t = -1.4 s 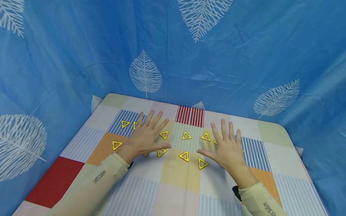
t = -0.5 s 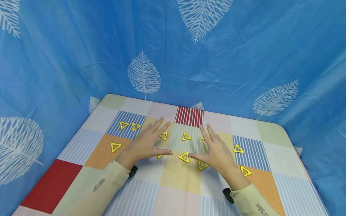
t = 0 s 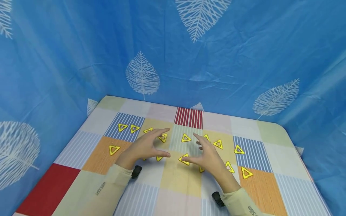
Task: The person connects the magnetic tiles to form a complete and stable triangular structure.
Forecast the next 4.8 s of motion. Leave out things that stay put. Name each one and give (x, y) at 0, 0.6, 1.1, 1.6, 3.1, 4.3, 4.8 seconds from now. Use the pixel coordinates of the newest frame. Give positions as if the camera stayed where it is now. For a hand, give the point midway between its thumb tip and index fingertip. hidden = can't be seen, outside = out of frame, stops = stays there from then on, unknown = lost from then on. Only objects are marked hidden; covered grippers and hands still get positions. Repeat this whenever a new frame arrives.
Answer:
yellow and red triangular magnetic tile: (159, 158) (159, 158) (159, 158) (159, 158) (170, 163) (171, 162) (172, 162)
left hand: (171, 142) (166, 153) (163, 154) (161, 157) (169, 164) (170, 163) (171, 162)
right hand: (188, 147) (183, 148) (181, 151) (182, 157) (189, 156) (185, 160) (183, 162)

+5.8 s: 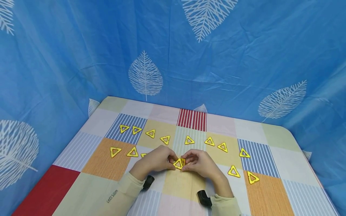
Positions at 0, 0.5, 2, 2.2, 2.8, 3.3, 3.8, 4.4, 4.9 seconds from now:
yellow and red triangular magnetic tile: (165, 140) (165, 140) (166, 141) (166, 141) (169, 140) (172, 153) (178, 160) stops
left hand: (178, 166) (178, 167) (166, 140) (167, 141) (170, 140) (175, 154) (179, 161) (180, 164) (180, 165)

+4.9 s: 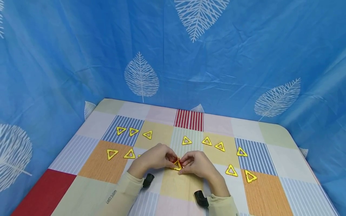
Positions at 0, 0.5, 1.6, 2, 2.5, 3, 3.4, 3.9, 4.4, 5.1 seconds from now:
yellow and red triangular magnetic tile: hidden hidden (205, 170) (205, 170) (204, 169) (202, 164) (196, 161) (189, 163) (184, 164) (183, 164)
right hand: (181, 169) (183, 167) (210, 170) (208, 171) (208, 170) (204, 164) (198, 161) (191, 163) (186, 166) (184, 166)

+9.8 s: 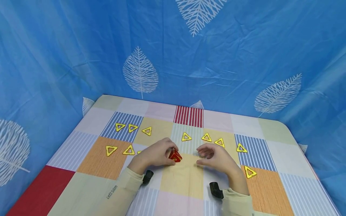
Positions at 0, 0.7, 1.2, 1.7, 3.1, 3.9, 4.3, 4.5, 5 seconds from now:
yellow and red triangular magnetic tile: (176, 157) (167, 148) (162, 146) stops
yellow and red triangular magnetic tile: (175, 154) (167, 146) (161, 144) stops
yellow and red triangular magnetic tile: (173, 156) (165, 147) (158, 145) stops
yellow and red triangular magnetic tile: (178, 157) (169, 148) (164, 146) (164, 145) stops
yellow and red triangular magnetic tile: (231, 166) (231, 166) (231, 166) (230, 167) (181, 163) stops
left hand: (178, 159) (170, 151) (165, 148) (165, 147) (165, 147) (165, 147) (171, 143) (177, 147) (184, 164)
right hand: (198, 157) (225, 162) (229, 168) (231, 168) (180, 165) (179, 165) (181, 161) (187, 159) (202, 154)

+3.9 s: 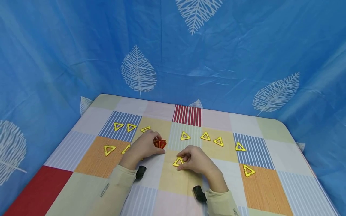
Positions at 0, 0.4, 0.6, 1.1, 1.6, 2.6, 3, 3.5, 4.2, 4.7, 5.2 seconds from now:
yellow and red triangular magnetic tile: (240, 147) (240, 147) (240, 147) (240, 147) (240, 147) (240, 147) (238, 149) (238, 146) (223, 148) (202, 154) (191, 159)
left hand: (164, 146) (170, 142) (176, 146) (183, 163) stops
right hand: (178, 164) (180, 160) (186, 158) (201, 153) (220, 148) (243, 150) (242, 152) (241, 147) (223, 148) (204, 155) (193, 160)

